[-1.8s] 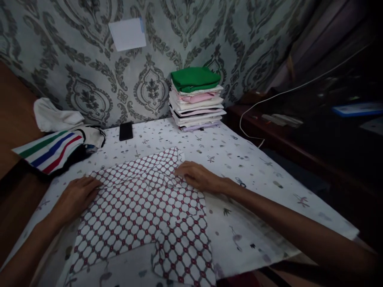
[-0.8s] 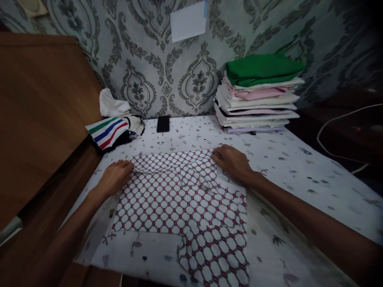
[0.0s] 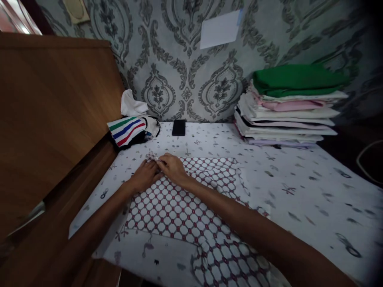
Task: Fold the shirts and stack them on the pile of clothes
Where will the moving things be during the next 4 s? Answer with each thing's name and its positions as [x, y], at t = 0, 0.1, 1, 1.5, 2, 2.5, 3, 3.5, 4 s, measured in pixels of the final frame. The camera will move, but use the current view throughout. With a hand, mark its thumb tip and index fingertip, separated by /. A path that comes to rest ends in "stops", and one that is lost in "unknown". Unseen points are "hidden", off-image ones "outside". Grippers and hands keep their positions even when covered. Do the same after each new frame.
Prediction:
white shirt with red lattice pattern: [190, 203] [189, 204] [189, 208] [200, 207] [205, 211] [194, 210] [199, 207] [201, 212] [202, 189]
left hand: [162, 174]/[162, 168] [152, 172]/[154, 166] [161, 170]/[158, 157] [198, 191]/[204, 194] [202, 184]/[202, 184] [206, 182]/[208, 168] [209, 259]/[218, 236] outside [232, 168]/[226, 168]
right hand: [158, 161]/[158, 165] [157, 170]/[155, 171] [219, 164]/[220, 154] [228, 202]/[223, 192] [233, 196]/[230, 198] [219, 165]/[224, 156] [256, 187]/[241, 178] [275, 229]/[255, 229] [266, 211]/[255, 213]

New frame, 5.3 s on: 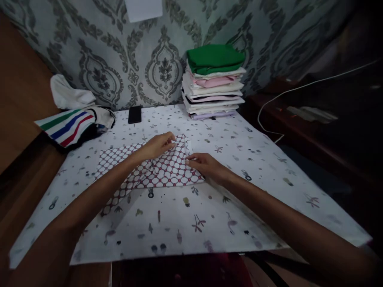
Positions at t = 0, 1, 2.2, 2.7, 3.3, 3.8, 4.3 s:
white shirt with red lattice pattern: [153, 169] [144, 164] [146, 163] [146, 164] [148, 164] stops
left hand: [175, 146]/[174, 145] [103, 163]/[102, 168] [105, 171]/[99, 173] [101, 176]/[98, 173] [167, 144]/[167, 143] [168, 141]/[167, 144] [176, 142]/[175, 144]
right hand: [182, 163]/[185, 163] [179, 158]/[183, 158] [176, 144]/[179, 147] [174, 142]/[183, 150] [199, 174]/[199, 173] [202, 175]/[205, 177] [202, 174]/[205, 176]

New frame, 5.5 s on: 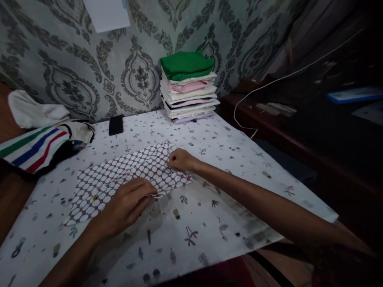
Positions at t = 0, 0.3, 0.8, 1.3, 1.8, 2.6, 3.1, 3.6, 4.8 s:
white shirt with red lattice pattern: [130, 176] [130, 174] [131, 174] [131, 180] [131, 182] [130, 181] [129, 181] [135, 172] [140, 174]
left hand: [150, 195]/[157, 197] [151, 191]/[156, 192] [150, 192]/[156, 193] [154, 212]/[162, 217] [159, 220]/[167, 225] [159, 219]/[167, 223] [160, 218]/[167, 221] [154, 146]/[153, 148] [154, 148]/[154, 150]
right hand: [169, 165]/[173, 167] [169, 166]/[171, 167] [160, 160]/[159, 149] [168, 184]/[167, 183] [170, 176]/[171, 181] [156, 177]/[154, 170] [139, 188]/[140, 188] [179, 155]/[169, 169] [195, 167]/[195, 173]

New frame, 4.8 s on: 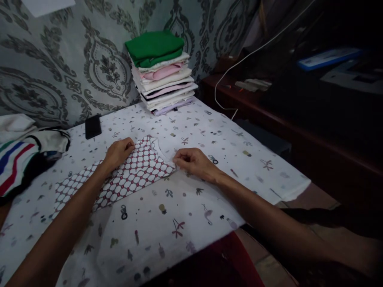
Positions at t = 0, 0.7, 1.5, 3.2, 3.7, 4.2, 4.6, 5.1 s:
white shirt with red lattice pattern: [119, 177] [117, 180] [112, 182] [112, 180] [110, 181] stops
left hand: [133, 147]/[134, 148] [134, 151]/[135, 146] [155, 179]/[163, 167] [78, 192]/[72, 199] [52, 202]/[50, 200] [57, 208]/[54, 208] [56, 207]/[54, 206] [57, 210]/[57, 208]
right hand: [173, 160]/[175, 165] [178, 173]/[177, 176] [170, 176]/[166, 179] [129, 168]/[130, 156] [128, 168]/[129, 156] [127, 170]/[128, 156] [121, 199]/[125, 202] [113, 203]/[118, 203]

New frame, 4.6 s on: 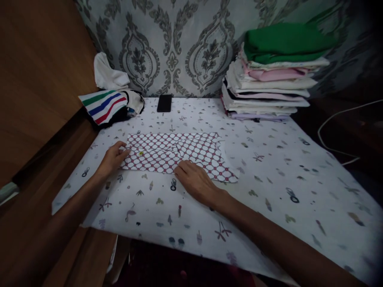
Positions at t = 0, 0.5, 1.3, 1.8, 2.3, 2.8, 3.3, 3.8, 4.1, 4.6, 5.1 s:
left hand: [132, 150]/[128, 149] [129, 153]/[128, 151] [135, 139]/[137, 138] [150, 155]/[152, 150] [125, 133]/[132, 139] [122, 127]/[130, 134] [135, 132]/[131, 134] [134, 131]/[129, 132] unknown
right hand: [178, 173]/[178, 177] [173, 173]/[175, 175] [162, 149]/[158, 152] [160, 145]/[157, 147] [160, 147]/[156, 151] [136, 147]/[133, 142] [180, 135]/[179, 131] [184, 138]/[189, 131] [183, 138]/[188, 131] [183, 140]/[187, 132] [175, 146]/[173, 140]

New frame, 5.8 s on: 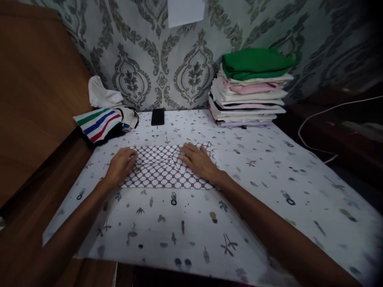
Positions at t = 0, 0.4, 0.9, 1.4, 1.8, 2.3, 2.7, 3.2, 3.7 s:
left hand: [138, 156]/[139, 154] [165, 169]/[165, 167] [141, 176]/[134, 174] [132, 165]/[124, 170] [128, 167]/[124, 172] [126, 170]/[124, 170] [124, 171]/[122, 170] [154, 181]/[152, 164] [143, 187]/[133, 167]
right hand: [180, 155]/[178, 149] [190, 158]/[187, 152] [198, 159]/[194, 151] [199, 158]/[197, 149] [198, 159]/[196, 150] [197, 161]/[196, 151] [197, 161]/[196, 151] [197, 161]/[196, 151] [204, 153]/[201, 145]

